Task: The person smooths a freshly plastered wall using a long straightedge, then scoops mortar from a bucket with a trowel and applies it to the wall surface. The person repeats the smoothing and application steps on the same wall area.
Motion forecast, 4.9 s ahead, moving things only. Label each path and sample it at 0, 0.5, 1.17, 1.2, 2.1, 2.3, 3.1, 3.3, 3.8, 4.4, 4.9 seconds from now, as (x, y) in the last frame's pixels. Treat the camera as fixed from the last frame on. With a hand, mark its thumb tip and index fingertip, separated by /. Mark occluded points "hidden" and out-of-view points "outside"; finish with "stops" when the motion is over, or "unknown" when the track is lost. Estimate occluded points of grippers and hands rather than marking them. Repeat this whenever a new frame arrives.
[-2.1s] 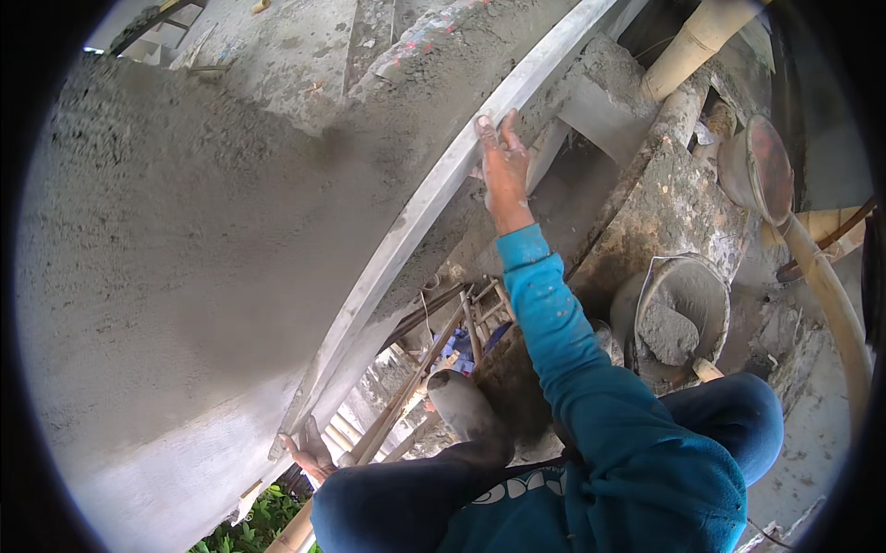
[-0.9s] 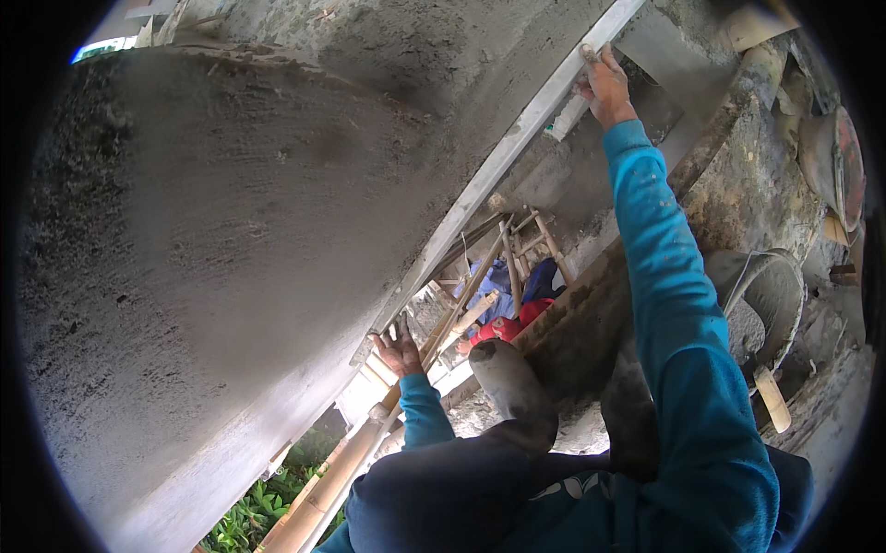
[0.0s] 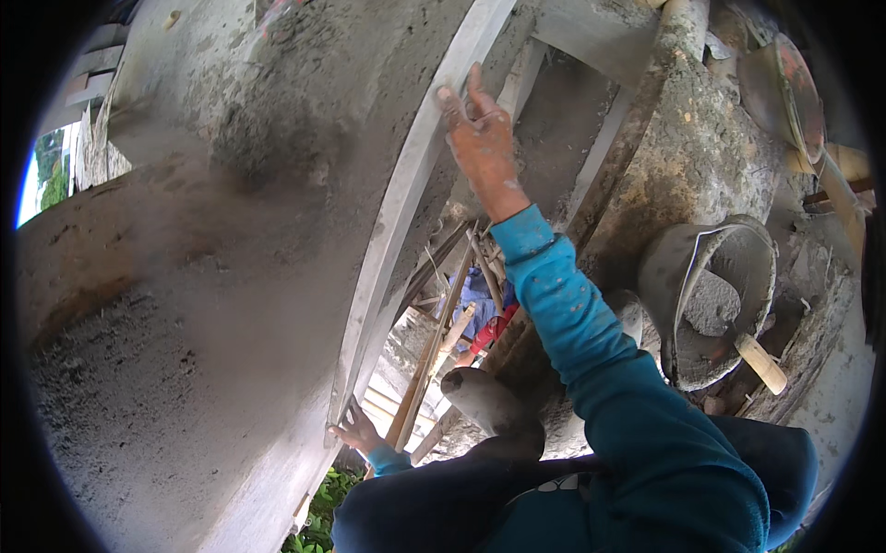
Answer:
long aluminum straightedge: (401, 200) (422, 144) (439, 134) (439, 139) hidden (245, 4) (281, 86) (272, 99) (53, 229) (310, 99) (396, 134)
left hand: (326, 428)/(334, 412) (357, 370)/(347, 377) (329, 417)/(335, 399) (329, 415)/(336, 396) (268, 506)/(264, 483) (286, 507)/(268, 482) (263, 515)/(280, 477) (263, 511)/(289, 471) outside/(259, 512) (279, 497)/(293, 462) (297, 465)/(318, 433)
right hand: (441, 91)/(479, 71) (447, 79)/(470, 70) (476, 47)/(497, 39) (475, 49)/(495, 43) unknown

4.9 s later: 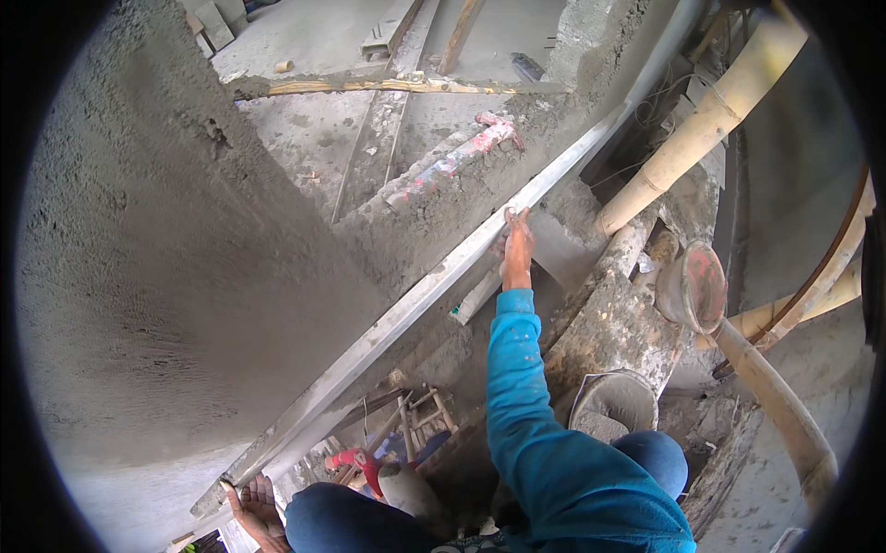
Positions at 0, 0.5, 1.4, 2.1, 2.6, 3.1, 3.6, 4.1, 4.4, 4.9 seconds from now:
long aluminum straightedge: (432, 288) (435, 294) (423, 317) (394, 333) (394, 320) (342, 328) (255, 480) (202, 509) (228, 473) (270, 377)
left hand: (223, 486)/(248, 476) (241, 482)/(261, 473) (268, 468)/(286, 461) (239, 487)/(255, 475) (216, 495)/(238, 485) (182, 525)/(203, 515) (196, 539)/(201, 521) outside/(154, 537) unknown
right hand: (511, 211)/(523, 210) (496, 230)/(499, 230) (484, 248)/(499, 246) (488, 232)/(507, 230) (492, 220)/(510, 220) (454, 227)/(485, 218) (471, 258)/(491, 239) (388, 382)/(423, 300) (380, 393)/(376, 338) (279, 413)/(310, 400)

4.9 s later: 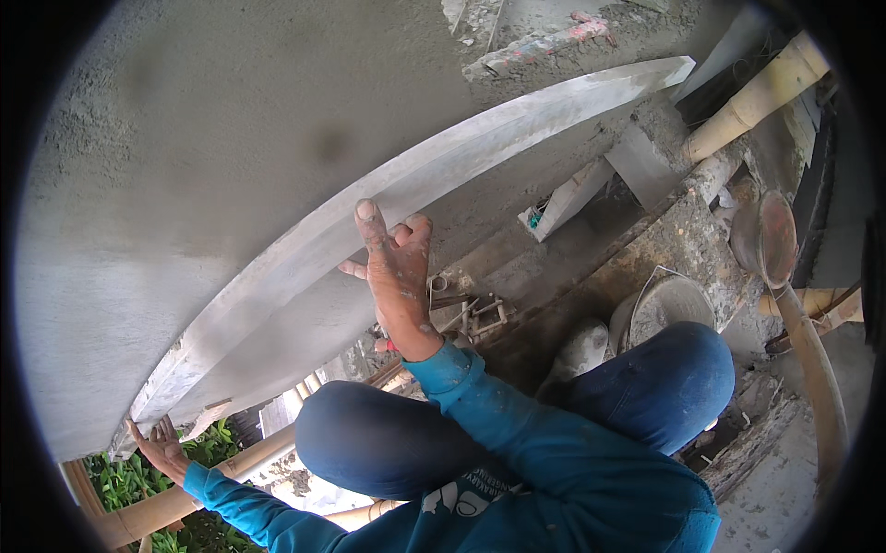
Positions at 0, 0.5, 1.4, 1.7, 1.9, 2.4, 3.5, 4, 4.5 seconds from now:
long aluminum straightedge: (353, 214) (390, 195) (410, 202) (410, 214) (405, 231) (405, 211) (419, 238) stops
left hand: (127, 417)/(151, 423) (137, 409)/(140, 404) (152, 405)/(147, 402) (149, 407)/(154, 402) (158, 401)/(162, 399) (140, 415)/(148, 412) (187, 387)/(187, 383) (188, 391)/(185, 386) (192, 393)/(188, 392)
right hand: (363, 208)/(393, 221) (386, 189)/(431, 200) (436, 178)/(462, 188) (424, 197)/(463, 204) (423, 208)/(454, 214) (410, 204)/(445, 209) (452, 206)/(478, 212) (445, 210)/(470, 216) (437, 218)/(466, 223)

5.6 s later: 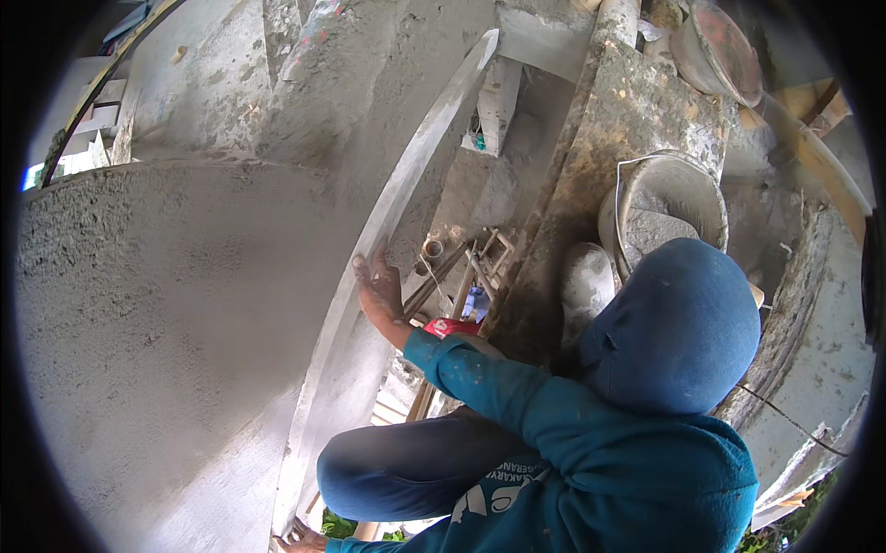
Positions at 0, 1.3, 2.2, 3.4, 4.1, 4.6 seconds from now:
long aluminum straightedge: (354, 276) (359, 278) (368, 292) (379, 278) (348, 277) (288, 280)
left hand: (273, 529)/(273, 524) (270, 534)/(270, 530) (278, 508)/(279, 500) (295, 472)/(297, 467) (271, 525)/(274, 515) (262, 551)/(264, 543)
right hand: (356, 256)/(391, 235) (360, 252)/(392, 237) (392, 221)/(413, 212) (411, 192)/(429, 190) (353, 230)/(389, 207) (276, 291)/(332, 224)

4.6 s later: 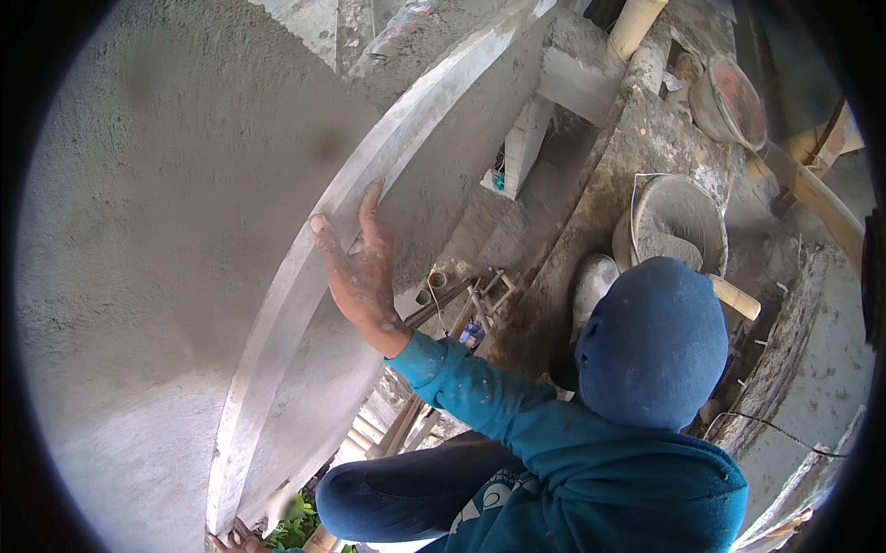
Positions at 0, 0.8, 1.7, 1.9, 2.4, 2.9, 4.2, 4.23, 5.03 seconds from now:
long aluminum straightedge: (316, 242) (374, 306) (378, 323) (350, 363) (321, 407) (297, 406) (319, 419) (318, 422) (315, 416)
left hand: (215, 533)/(218, 527) (248, 500)/(251, 492) (251, 502)/(253, 497) (264, 494)/(269, 489) (264, 477)/(269, 498) (213, 532)/(217, 538) (198, 545)/outside (199, 548)/outside (203, 541)/outside
right hand: (321, 224)/(379, 188) (404, 239)/(426, 234) (408, 267)/(413, 270) (420, 266)/(422, 275) (412, 255)/(418, 254) (359, 292)/(375, 284) (350, 371)/(354, 374) (348, 374)/(352, 377) (356, 354)/(360, 356)

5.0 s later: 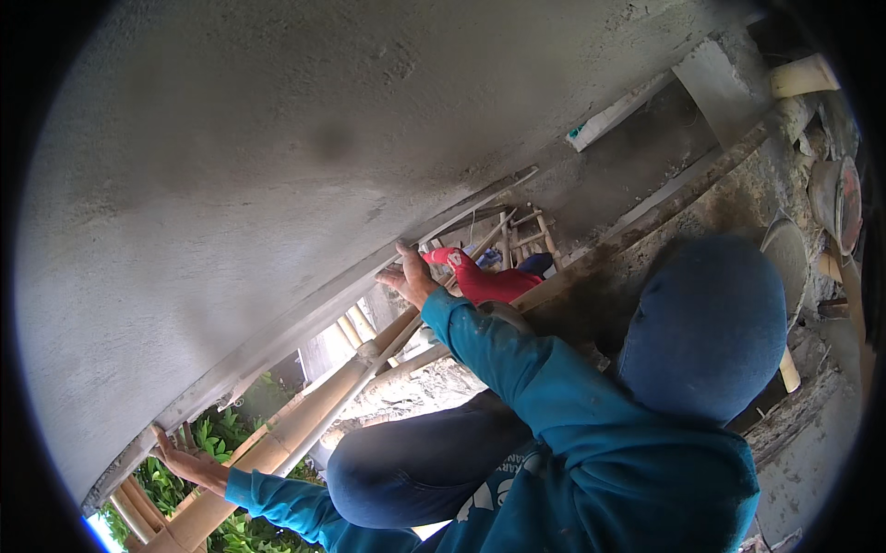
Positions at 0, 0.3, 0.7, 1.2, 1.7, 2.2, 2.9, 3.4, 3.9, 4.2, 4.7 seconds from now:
long aluminum straightedge: (330, 300) (351, 276) (357, 255) (356, 276) (358, 272) (349, 274) (374, 251) (381, 209) (389, 238) (395, 235) (399, 219)
left hand: (157, 431)/(154, 446) (159, 432)/(159, 428) (157, 433)/(160, 424) (167, 419)/(165, 433) (160, 431)/(158, 433) (156, 426)/(154, 429) (188, 395)/(187, 399) (163, 425)/(162, 416) (190, 400)/(192, 395) (214, 376)/(209, 387) (190, 394)/(191, 386)
right hand: (398, 241)/(397, 244) (415, 213)/(423, 216) (424, 191)/(446, 198) (417, 221)/(421, 226) (410, 226)/(412, 227) (404, 227)/(413, 230) (444, 197)/(436, 207) (426, 174)/(459, 179) (442, 189)/(458, 195) (474, 173)/(472, 178) (465, 161)/(483, 168)

